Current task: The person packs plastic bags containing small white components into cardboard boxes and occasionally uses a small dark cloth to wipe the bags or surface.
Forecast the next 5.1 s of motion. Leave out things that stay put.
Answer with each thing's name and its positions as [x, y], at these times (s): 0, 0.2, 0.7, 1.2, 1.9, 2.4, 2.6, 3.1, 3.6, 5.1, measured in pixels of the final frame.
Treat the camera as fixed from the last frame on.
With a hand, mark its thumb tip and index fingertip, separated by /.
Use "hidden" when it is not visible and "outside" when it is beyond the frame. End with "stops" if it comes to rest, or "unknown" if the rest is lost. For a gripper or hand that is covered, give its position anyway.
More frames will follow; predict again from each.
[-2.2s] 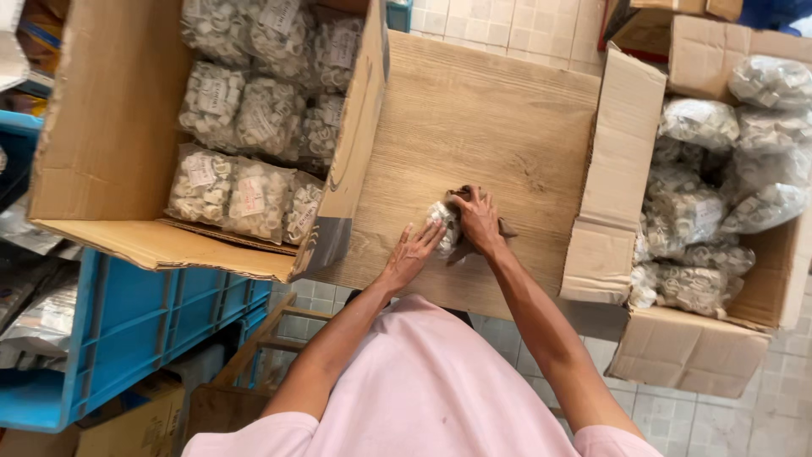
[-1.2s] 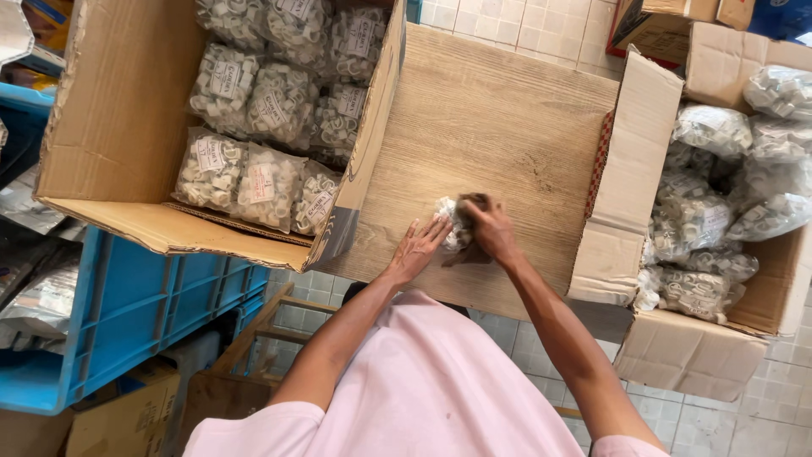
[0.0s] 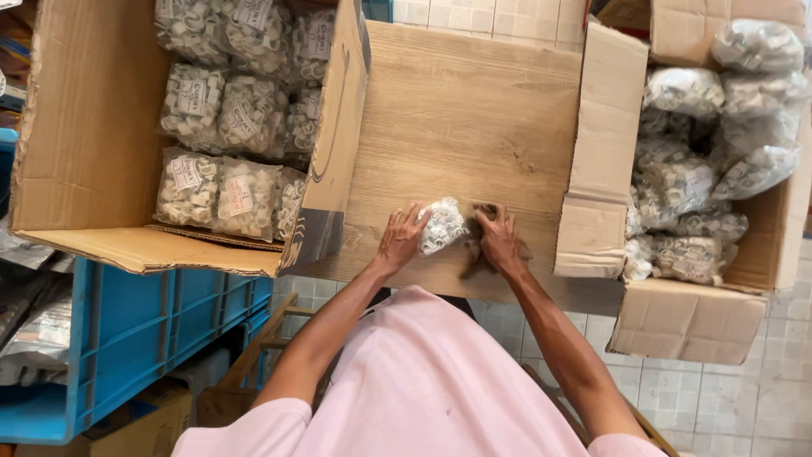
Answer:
small dark brown cloth: [485, 239] [468, 240] [473, 237] [474, 225] [469, 228] [483, 230] [477, 244] [472, 237] [461, 241] [462, 242]
left hand: [419, 232]/[431, 212] [440, 250]/[431, 216] [423, 240]/[424, 208] [422, 239]/[423, 207] [422, 240]/[423, 208] [416, 235]/[437, 213] [419, 226]/[444, 209] [434, 247]/[428, 210] [426, 245]/[430, 210] [424, 245]/[429, 210]
right hand: [490, 226]/[476, 213] [471, 234]/[456, 218] [452, 224]/[448, 212] [459, 203]/[461, 198] [454, 211]/[452, 200] [465, 217]/[466, 202] [456, 228]/[458, 210] [464, 218]/[466, 203] [448, 230]/[448, 219] [455, 231]/[450, 218]

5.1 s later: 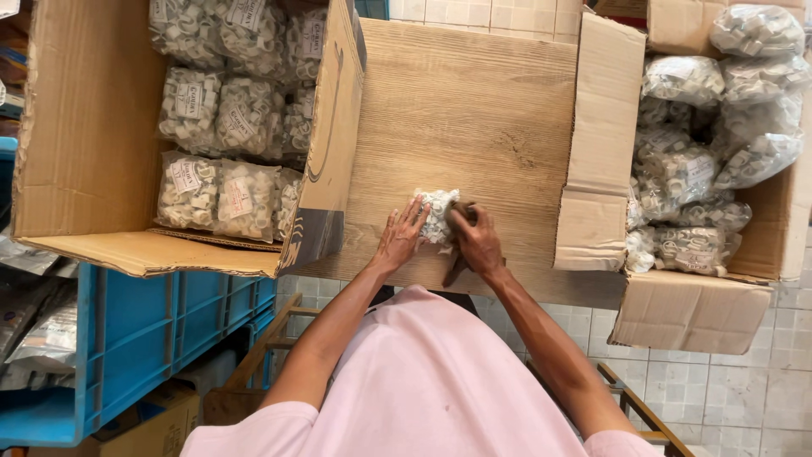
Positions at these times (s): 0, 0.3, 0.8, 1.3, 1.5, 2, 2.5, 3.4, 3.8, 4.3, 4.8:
small dark brown cloth: [463, 239] [474, 225] [466, 237] [473, 229] [452, 235] [454, 237] [468, 231] [458, 244] [460, 229] [470, 218] [449, 221]
left hand: [425, 242]/[429, 207] [419, 242]/[435, 210] [433, 227]/[434, 199] [431, 241]/[428, 206] [426, 239]/[428, 203] [425, 237]/[430, 202] [424, 238]/[430, 202] [421, 237]/[430, 202] stops
right hand: [456, 227]/[450, 214] [477, 211]/[469, 198] [466, 219]/[462, 207] [474, 214]/[466, 200] [453, 226]/[437, 218] [457, 231]/[440, 221] [478, 221]/[462, 206] [453, 236]/[445, 218] [460, 213]/[449, 199] [462, 200]/[460, 191] [445, 212]/[437, 199]

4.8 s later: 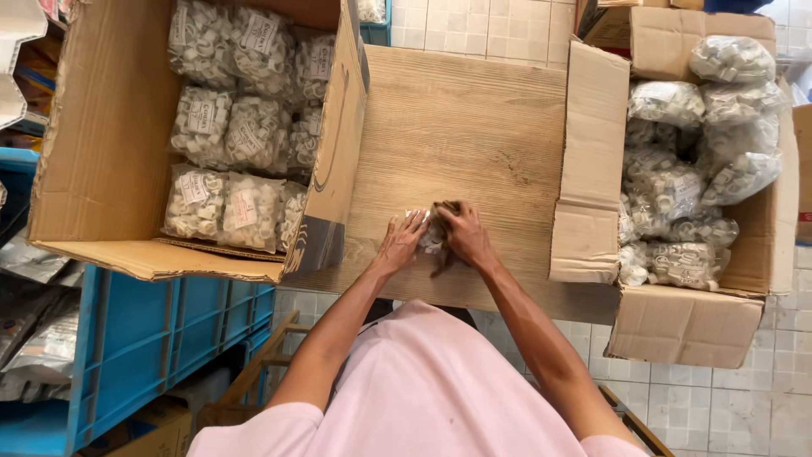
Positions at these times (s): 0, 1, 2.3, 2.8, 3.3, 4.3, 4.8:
small dark brown cloth: [448, 234] [469, 232] [457, 238] [457, 254] [451, 234] [452, 245] [455, 248]
left hand: [415, 251]/[431, 218] [419, 247]/[422, 210] [415, 247]/[426, 210] [408, 231]/[411, 201] [431, 249]/[422, 214] stops
right hand: [444, 224]/[436, 213] [465, 217]/[455, 206] [447, 230]/[431, 223] [448, 236]/[446, 223] [449, 222]/[440, 208] [450, 238]/[445, 224] [451, 235]/[449, 220]

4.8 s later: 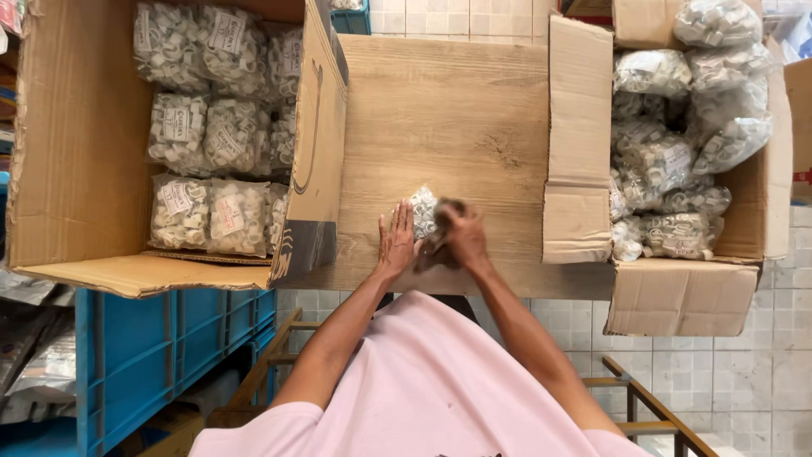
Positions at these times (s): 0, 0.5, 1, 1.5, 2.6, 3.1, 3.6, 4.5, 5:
small dark brown cloth: [448, 235] [485, 239] [489, 236] [489, 236] [447, 225] [460, 212] [447, 211] [450, 235] [444, 235]
left hand: [421, 242]/[411, 204] [420, 249]/[417, 216] [418, 257]/[420, 219] [428, 237]/[414, 201] [419, 237]/[412, 195] stops
right hand: [443, 222]/[439, 207] [474, 226]/[474, 202] [427, 238]/[446, 215] [423, 249]/[425, 225] [442, 209]/[435, 195] [456, 198]/[446, 185] [438, 204]/[434, 185] [441, 235]/[434, 214] [434, 233]/[430, 205]

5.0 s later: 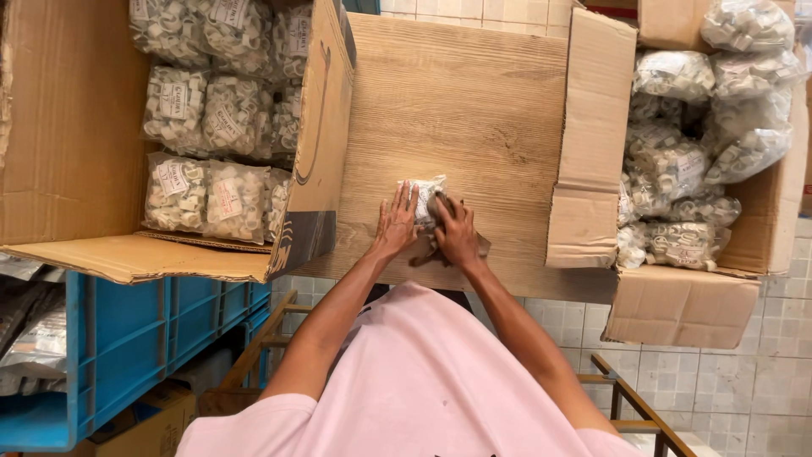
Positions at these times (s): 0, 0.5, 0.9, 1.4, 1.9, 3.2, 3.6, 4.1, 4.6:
clear bag of small white components: [424, 201] [425, 201] [435, 214] [439, 208] stops
small dark brown cloth: [448, 231] [452, 239] [493, 225] [461, 236] [469, 234] [461, 222] [472, 225] [471, 218] [458, 222]
left hand: [421, 230]/[416, 186] [421, 232]/[417, 188] [408, 227]/[440, 195] [419, 223]/[428, 197] stops
right hand: [437, 228]/[435, 200] [440, 237]/[431, 208] [489, 220]/[486, 196] [458, 228]/[466, 205] [466, 230]/[464, 204] [460, 220]/[456, 193] [469, 216]/[471, 190] [470, 207]/[467, 185] [457, 218]/[448, 193]

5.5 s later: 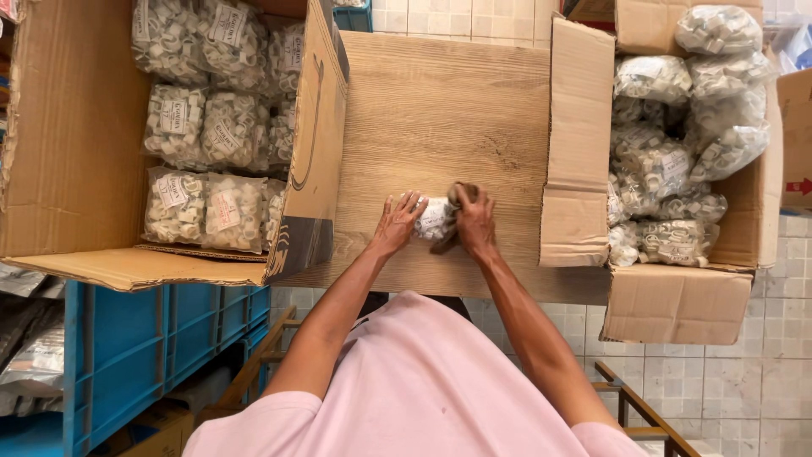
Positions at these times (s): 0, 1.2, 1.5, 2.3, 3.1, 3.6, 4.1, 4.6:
small dark brown cloth: [462, 217] [446, 238] [451, 230] [455, 235] [461, 227] [448, 233] [463, 225] [465, 207]
right hand: [462, 213]/[456, 190] [444, 236]/[437, 217] [449, 224]/[442, 205] [443, 230]/[435, 219] [458, 222]/[454, 199] [445, 231]/[438, 208] [458, 223]/[454, 202] [464, 208]/[463, 187]

